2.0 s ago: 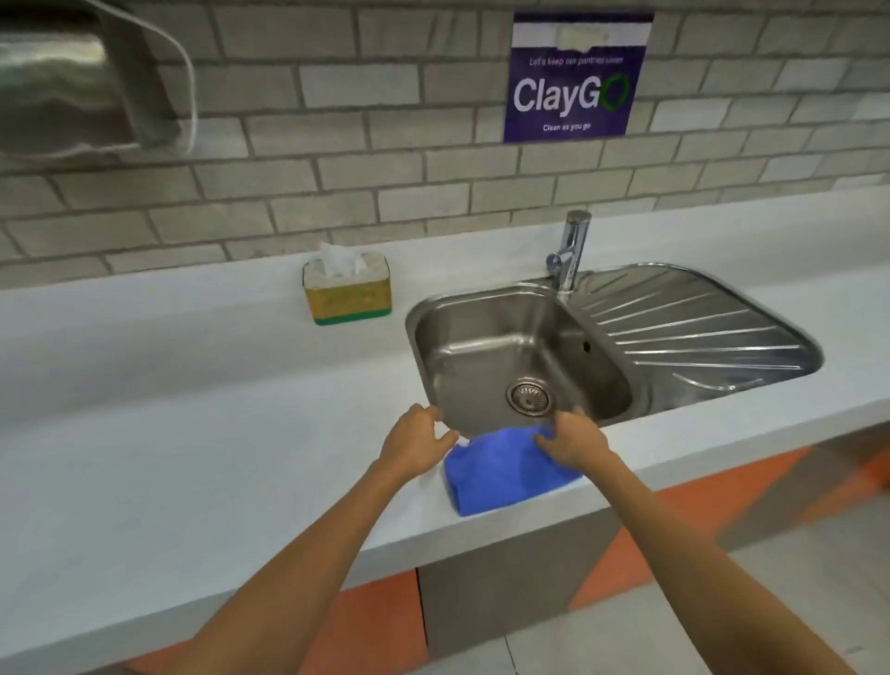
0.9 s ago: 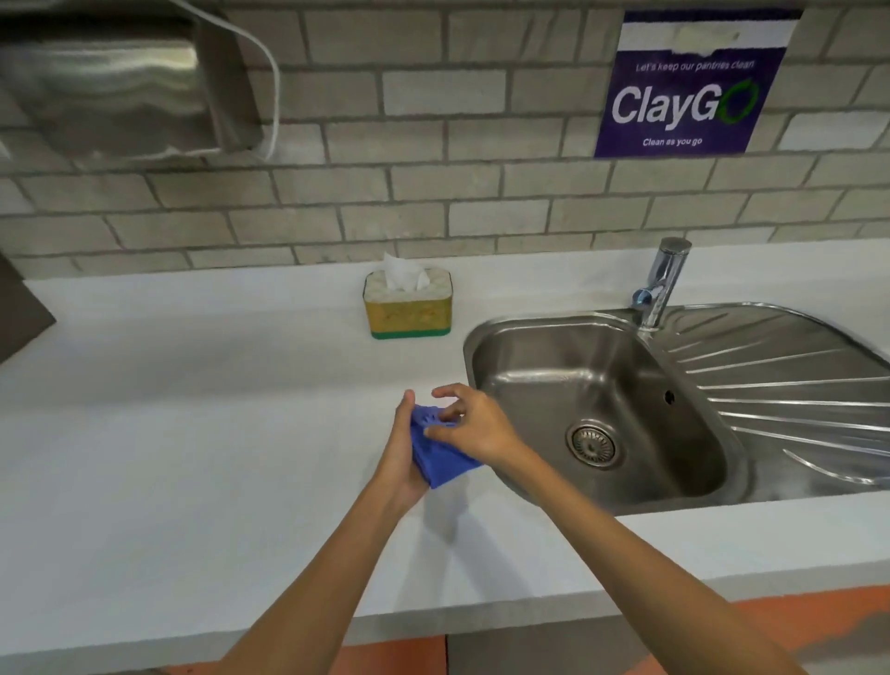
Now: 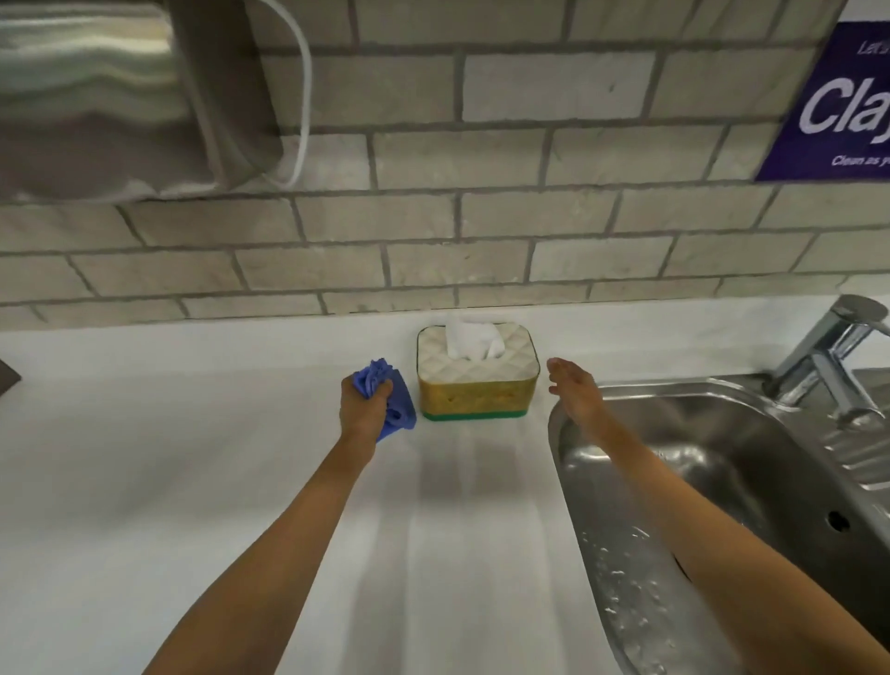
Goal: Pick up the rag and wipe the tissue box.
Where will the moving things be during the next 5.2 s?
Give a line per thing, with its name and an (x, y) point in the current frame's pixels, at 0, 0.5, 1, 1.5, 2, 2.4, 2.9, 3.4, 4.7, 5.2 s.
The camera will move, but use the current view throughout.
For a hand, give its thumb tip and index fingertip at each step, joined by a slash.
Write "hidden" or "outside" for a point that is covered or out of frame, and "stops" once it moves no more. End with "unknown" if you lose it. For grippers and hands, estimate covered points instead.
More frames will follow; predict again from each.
blue rag: (388, 398) (411, 381) (388, 480) (368, 586) (367, 545) (365, 528) (428, 524) (424, 518) (441, 516) (495, 513)
yellow and green tissue box: (477, 370) (477, 371) (476, 467) (482, 586) (486, 547) (485, 527) (488, 530) (486, 534) (472, 526) (466, 524)
left hand: (388, 385)/(391, 384) (415, 354)/(406, 358) (392, 452)/(386, 446) (362, 535)/(360, 540) (365, 502)/(356, 504) (361, 504)/(358, 496) (462, 564)/(457, 513) (459, 523)/(430, 465) (488, 530)/(471, 478) (548, 549)/(539, 488)
right hand: (547, 361)/(542, 366) (532, 362)/(519, 365) (548, 471)/(530, 457) (589, 570)/(557, 549) (555, 635)/(559, 482) (547, 600)/(544, 481) (546, 604)/(545, 476) (538, 603)/(542, 475) (527, 597)/(534, 478) (529, 596)/(530, 479)

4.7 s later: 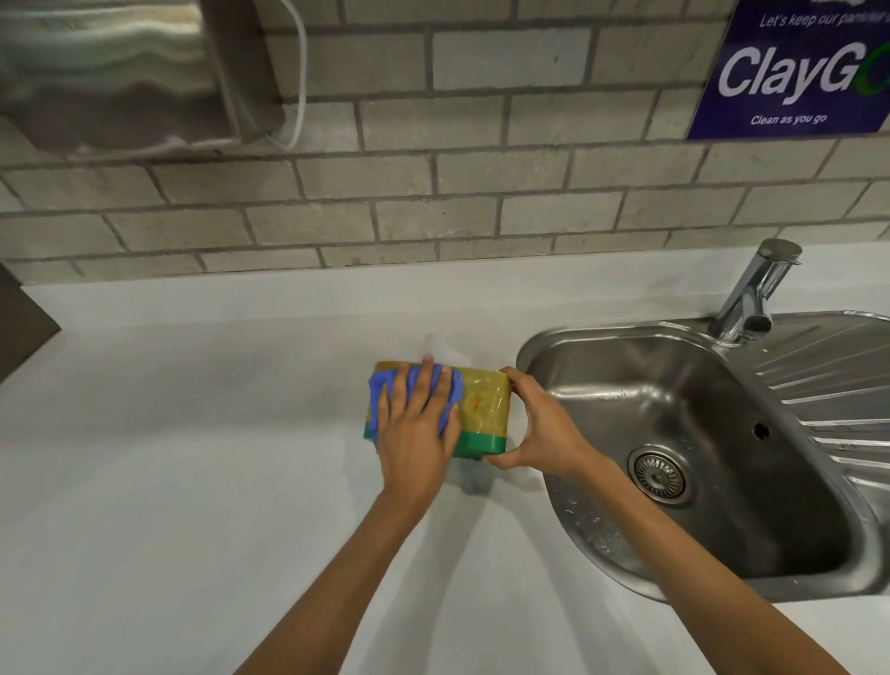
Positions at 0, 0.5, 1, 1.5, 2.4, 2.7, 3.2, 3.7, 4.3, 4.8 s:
blue rag: (414, 399) (457, 398) (383, 405) (358, 473) (399, 515) (451, 479) (390, 418) (433, 500) (338, 463) (358, 424)
yellow and green tissue box: (439, 409) (435, 409) (438, 416) (438, 435) (436, 432) (437, 428) (455, 423) (454, 422) (411, 434) (439, 418)
left hand: (450, 407)/(439, 373) (498, 423)/(493, 380) (396, 409)/(372, 373) (353, 430)/(356, 427) (375, 469)/(383, 493) (434, 443)/(431, 458) (405, 399)/(395, 399) (431, 463)/(423, 457) (344, 435)/(326, 429) (357, 394)/(359, 395)
right hand: (481, 459)/(490, 376) (483, 459)/(487, 376) (480, 468)/(487, 384) (480, 491)/(496, 392) (517, 415)/(528, 388) (493, 412)/(539, 382) (463, 457)/(556, 435) (507, 455)/(503, 422) (403, 438)/(424, 444) (517, 389)/(498, 398)

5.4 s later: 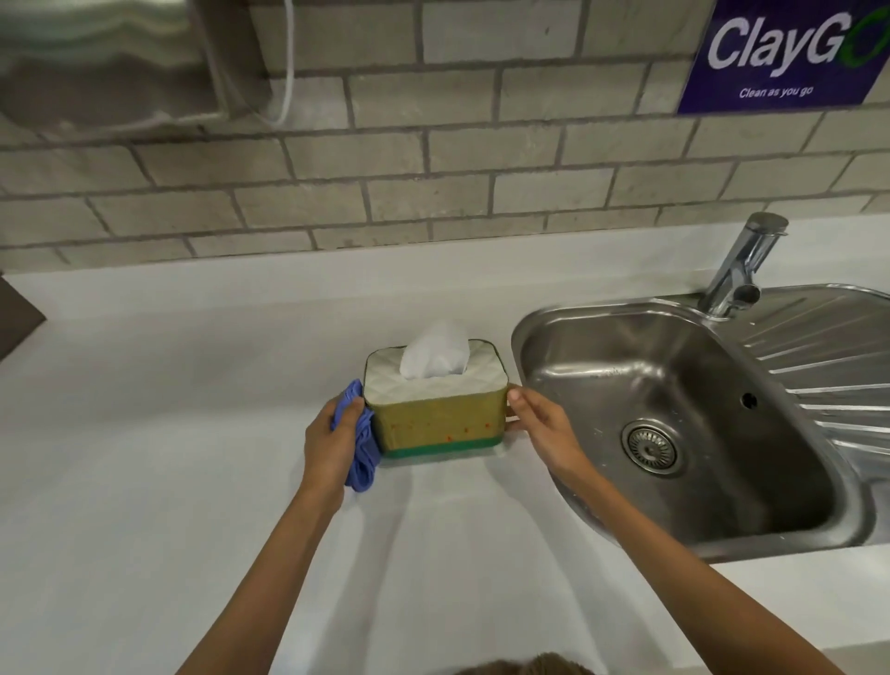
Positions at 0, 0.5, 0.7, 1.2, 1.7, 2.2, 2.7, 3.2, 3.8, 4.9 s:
blue rag: (357, 437) (347, 381) (348, 365) (363, 360) (384, 349) (375, 365) (441, 365) (443, 363) (411, 382) (407, 381)
yellow and green tissue box: (437, 398) (428, 370) (428, 356) (431, 356) (432, 359) (427, 363) stops
left hand: (360, 397)/(363, 390) (352, 344)/(358, 342) (355, 329)/(360, 332) (371, 329)/(372, 324) (408, 359)/(398, 325) (400, 370)/(391, 346) (476, 373)/(472, 344) (480, 383)/(478, 356) (443, 404)/(442, 374) (429, 405)/(437, 378)
right hand: (511, 393)/(496, 389) (492, 405)/(488, 360) (477, 399)/(491, 321) (471, 385)/(480, 311) (470, 401)/(482, 328) (464, 407)/(481, 337) (457, 413)/(480, 341) stops

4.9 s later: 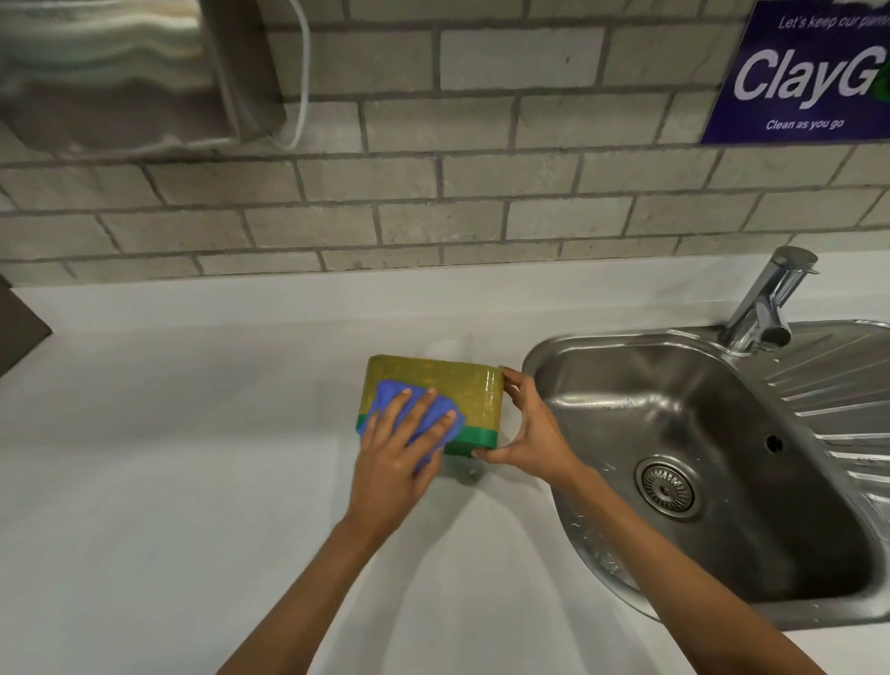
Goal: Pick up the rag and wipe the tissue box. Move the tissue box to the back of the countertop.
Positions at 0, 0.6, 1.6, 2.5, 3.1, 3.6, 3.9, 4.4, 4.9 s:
blue rag: (412, 418) (373, 388) (369, 488) (400, 501) (366, 468) (443, 560) (499, 559) (647, 662) (649, 669)
yellow and green tissue box: (431, 405) (435, 406) (443, 444) (441, 449) (441, 426) stops
left hand: (434, 445)/(444, 415) (393, 388)/(390, 362) (358, 449)/(353, 451) (394, 465)/(402, 469) (359, 438)/(369, 442) (434, 511)/(467, 531) (492, 529)/(516, 543) (578, 609)/(588, 614) (533, 560)/(515, 553)
right hand: (468, 455)/(492, 374) (469, 456)/(495, 373) (489, 494)/(506, 443) (498, 453)/(504, 442) (472, 440)/(503, 434) (428, 601)/(438, 526) (533, 516)/(530, 516) (746, 651)/(754, 671) (669, 566)/(673, 546)

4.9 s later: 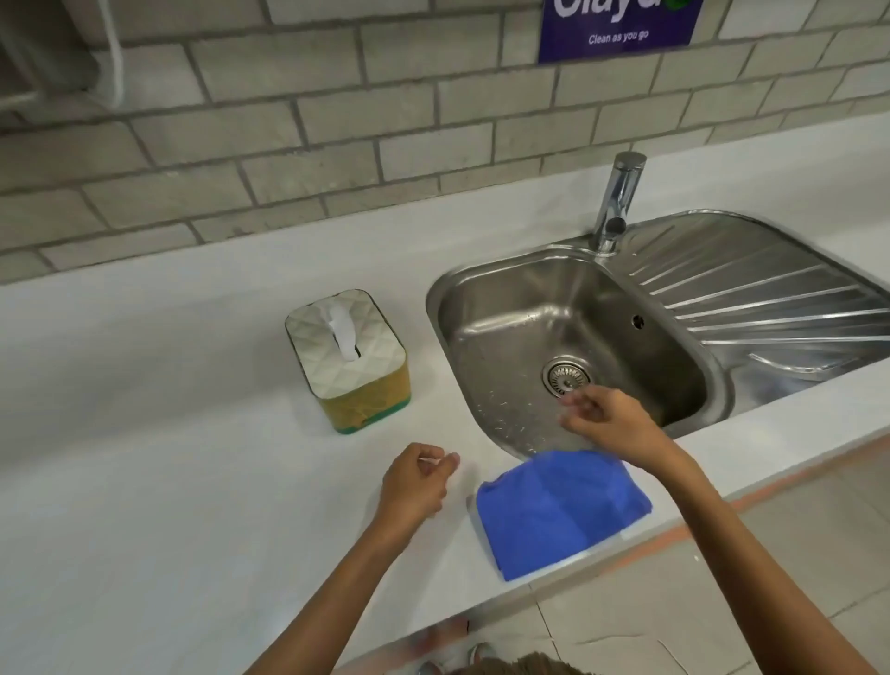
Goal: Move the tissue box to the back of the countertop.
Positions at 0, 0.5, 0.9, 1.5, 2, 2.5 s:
yellow and green tissue box: (349, 360) (348, 355) (323, 333) (356, 278) (359, 269) (360, 269)
left hand: (452, 452)/(439, 453) (345, 398)/(350, 399) (283, 346)/(290, 345) (298, 254)/(310, 261) (301, 240)/(312, 251) (302, 241)/(311, 250)
right hand: (555, 423)/(559, 408) (403, 288)/(399, 293) (365, 283)/(363, 281) (400, 263)/(410, 263) (401, 255)/(411, 256) (400, 255)/(412, 256)

